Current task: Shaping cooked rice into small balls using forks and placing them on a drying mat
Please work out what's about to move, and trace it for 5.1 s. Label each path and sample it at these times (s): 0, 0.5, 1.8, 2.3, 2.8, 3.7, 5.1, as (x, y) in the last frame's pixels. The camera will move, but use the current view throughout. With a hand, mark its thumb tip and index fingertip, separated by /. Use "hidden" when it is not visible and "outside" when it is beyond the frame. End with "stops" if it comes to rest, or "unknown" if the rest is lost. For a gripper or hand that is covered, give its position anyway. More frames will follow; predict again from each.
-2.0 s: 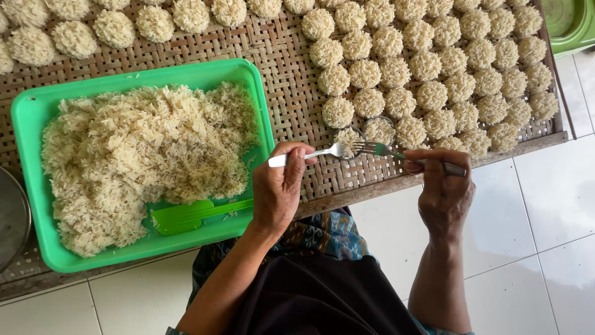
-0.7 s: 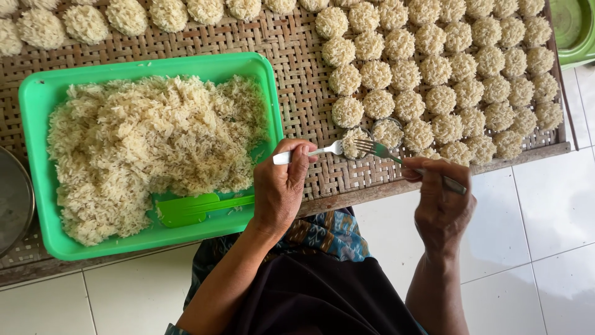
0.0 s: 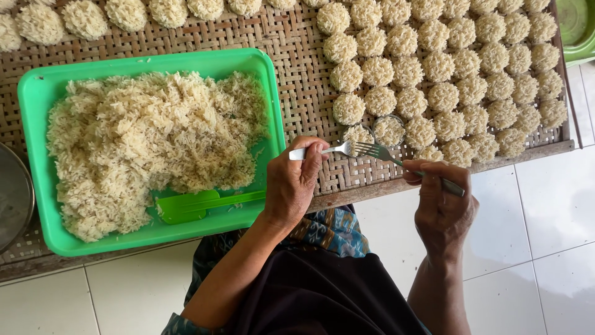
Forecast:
shiny metal fork: (325, 151) (328, 153) (311, 142) (333, 138) (328, 152) (336, 142) (325, 144)
duller metal fork: (409, 167) (414, 163) (401, 162) (410, 150) (409, 163) (415, 153) (416, 153)
left hand: (315, 146)/(322, 149) (318, 148)/(326, 151) (297, 135)/(308, 137) (324, 133)/(331, 135) (318, 147)/(326, 150) (327, 136)/(336, 139) (314, 138)/(323, 141)
right hand: (430, 164)/(423, 170) (433, 160)/(424, 165) (419, 158)/(409, 162) (432, 144)/(425, 149) (430, 155)/(421, 164) (430, 153)/(423, 158) (431, 153)/(424, 158)

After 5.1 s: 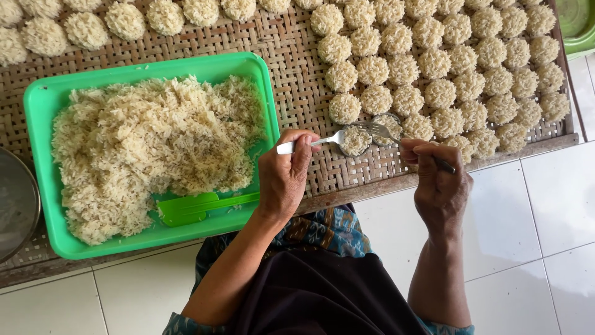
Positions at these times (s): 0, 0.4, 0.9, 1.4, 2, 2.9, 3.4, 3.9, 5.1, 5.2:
shiny metal fork: (316, 142) (313, 143) (314, 147) (336, 143) (368, 133) (211, 188) (124, 233) (106, 221) (119, 212) (123, 212)
duller metal fork: (407, 147) (409, 156) (401, 151) (421, 155) (445, 146) (237, 203) (122, 272) (103, 268) (113, 260) (116, 258)
green plastic spatula: (205, 206) (205, 206) (205, 206) (205, 206) (205, 206) (205, 206) (205, 206) (203, 210) (202, 186) (202, 186)
left hand: (305, 136)/(314, 139) (302, 136)/(311, 139) (305, 140)/(314, 143) (327, 137)/(335, 140) (362, 127)/(367, 129) (245, 199)/(223, 182) (122, 260)/(134, 239) (101, 256)/(114, 235) (120, 246)/(117, 235) (122, 244)/(120, 234)
right hand: (422, 146)/(415, 152) (426, 155)/(420, 162) (418, 149)/(411, 154) (439, 150)/(430, 157) (464, 144)/(456, 148) (240, 222)/(236, 226) (218, 220)/(218, 210) (231, 206)/(218, 201) (221, 145)/(173, 147) (219, 150)/(169, 152)

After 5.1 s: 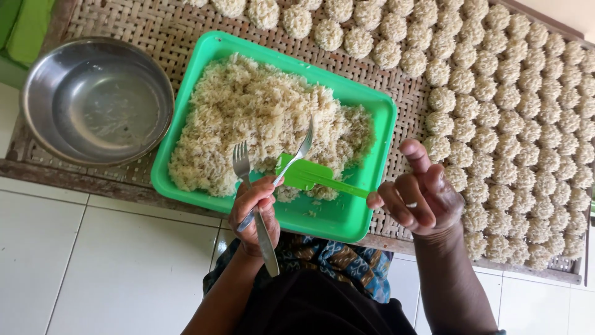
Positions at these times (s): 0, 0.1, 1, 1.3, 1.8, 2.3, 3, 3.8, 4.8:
shiny metal fork: (284, 171) (285, 173) (328, 183) (326, 184) (298, 178) (273, 177) (277, 177) stops
duller metal fork: (256, 210) (256, 210) (307, 219) (304, 221) (283, 220) (252, 214) (254, 214) (256, 220) (254, 220)
green plastic spatula: (324, 181) (324, 181) (324, 181) (324, 181) (324, 181) (324, 181) (363, 207) hidden (322, 189)
left hand: (269, 202)/(268, 190) (270, 200)/(269, 191) (320, 216)/(329, 202) (319, 216)/(327, 202) (289, 203)/(297, 193) (262, 208)/(271, 193) (268, 202)/(269, 192) (269, 213)/(276, 195) (264, 209)/(271, 194)
right hand: (441, 166)/(406, 148) (444, 169)/(408, 151) (406, 142)/(372, 144) (384, 159)/(366, 157) (366, 157)/(360, 152) (351, 156)/(342, 159) (403, 234)/(381, 215) (329, 188)/(327, 186) (344, 188)/(335, 185)

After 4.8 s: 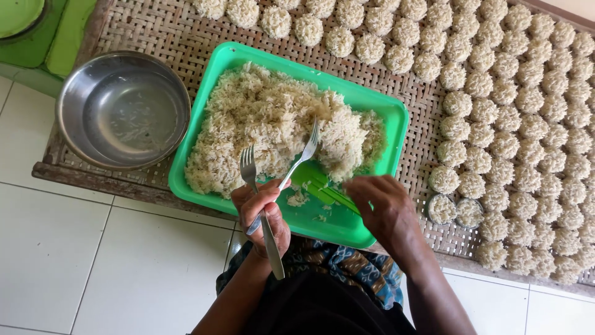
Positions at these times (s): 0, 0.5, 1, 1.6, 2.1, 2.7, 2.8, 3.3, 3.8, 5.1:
shiny metal fork: (287, 177) (292, 181) (301, 180) (304, 185) (313, 186) (313, 188) (313, 187) (307, 185) (295, 181) (302, 180)
duller metal fork: (262, 214) (269, 216) (276, 214) (277, 217) (287, 218) (287, 221) (286, 219) (281, 219) (270, 218) (276, 216)
small clump of cooked rice: hidden (361, 138) (373, 139) (397, 150) (555, 212) (506, 220) (504, 217) (478, 217) stops
left hand: (272, 204)/(280, 191) (282, 206)/(288, 191) (287, 206)/(294, 191) (285, 209)/(286, 195) (295, 214)/(293, 199) (295, 214)/(292, 200) (295, 213)/(291, 201) (291, 209)/(292, 199) (280, 209)/(286, 194) (290, 210)/(296, 193)
right hand: (350, 189)/(342, 186) (346, 139)/(355, 123) (358, 145)/(362, 131) (383, 161)/(379, 152) (526, 222)/(508, 212) (501, 221)/(499, 219) (500, 217)/(502, 221) (495, 217)/(497, 215) (322, 171)/(321, 155) (371, 138)/(368, 123)

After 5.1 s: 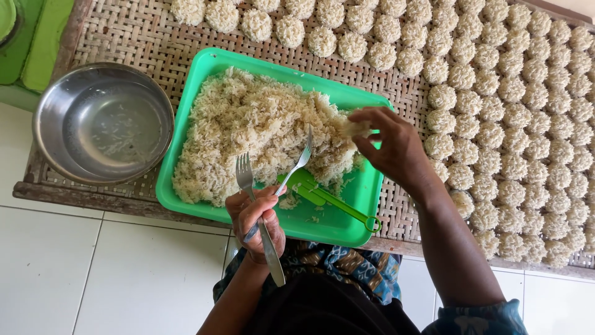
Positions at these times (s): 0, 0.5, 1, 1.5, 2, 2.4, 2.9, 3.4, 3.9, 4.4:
shiny metal fork: (284, 181) (284, 180) (283, 181) (283, 183) (285, 185) (289, 186) (296, 190) (301, 192) (344, 209) (501, 245)
duller metal fork: (259, 221) (260, 220) (259, 220) (261, 218) (259, 222) (263, 222) (271, 226) (275, 227) (313, 246) (478, 279)
small clump of cooked rice: (357, 128) (359, 134) (365, 133) (364, 133) (365, 141) (438, 163) (446, 203) (442, 208) stops
left hand: (273, 213)/(278, 195) (271, 211)/(278, 195) (272, 211)/(278, 195) (271, 211)/(278, 195) (273, 215)/(278, 198) (272, 215)/(273, 203) (280, 220)/(279, 206) (286, 219)/(283, 207) (323, 237)/(326, 220) (484, 270)/(512, 262)
right hand: (353, 132)/(349, 117) (355, 141)/(355, 122) (362, 140)/(355, 124) (365, 137)/(360, 120) (363, 145)/(359, 128) (460, 176)/(448, 159) (468, 203)/(456, 198) (486, 216)/(491, 182) (458, 202)/(462, 191) (497, 278)/(471, 244)

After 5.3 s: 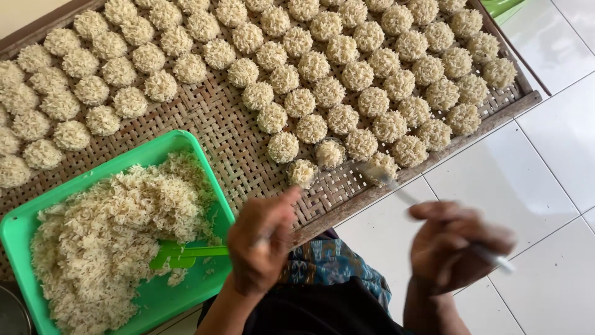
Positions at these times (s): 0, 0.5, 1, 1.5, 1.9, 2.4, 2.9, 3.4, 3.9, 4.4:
shiny metal fork: (270, 231) (273, 174) (278, 170) (283, 172) (282, 167) (290, 169) (281, 170) (270, 171) (275, 176) (278, 171)
duller metal fork: (437, 220) (405, 187) (370, 174) (364, 173) (383, 177) (364, 182) (367, 173) (370, 181) (362, 176) (364, 175)
left hand: (289, 211)/(294, 195) (265, 175)/(274, 165) (266, 170)/(278, 163) (268, 170)/(282, 167) (269, 166)/(282, 162) (277, 166)/(289, 163) (268, 166)/(281, 163) (254, 169)/(268, 166) (262, 175)/(275, 171) (264, 169)/(277, 165)
right hand: (458, 240)/(473, 229) (418, 206)/(413, 194) (384, 179)/(376, 181) (380, 177)/(371, 180) (403, 178)/(392, 178) (373, 186)/(365, 185) (382, 174)/(374, 177) (387, 183)/(375, 185) (379, 176)/(370, 180) (377, 176)/(370, 178)

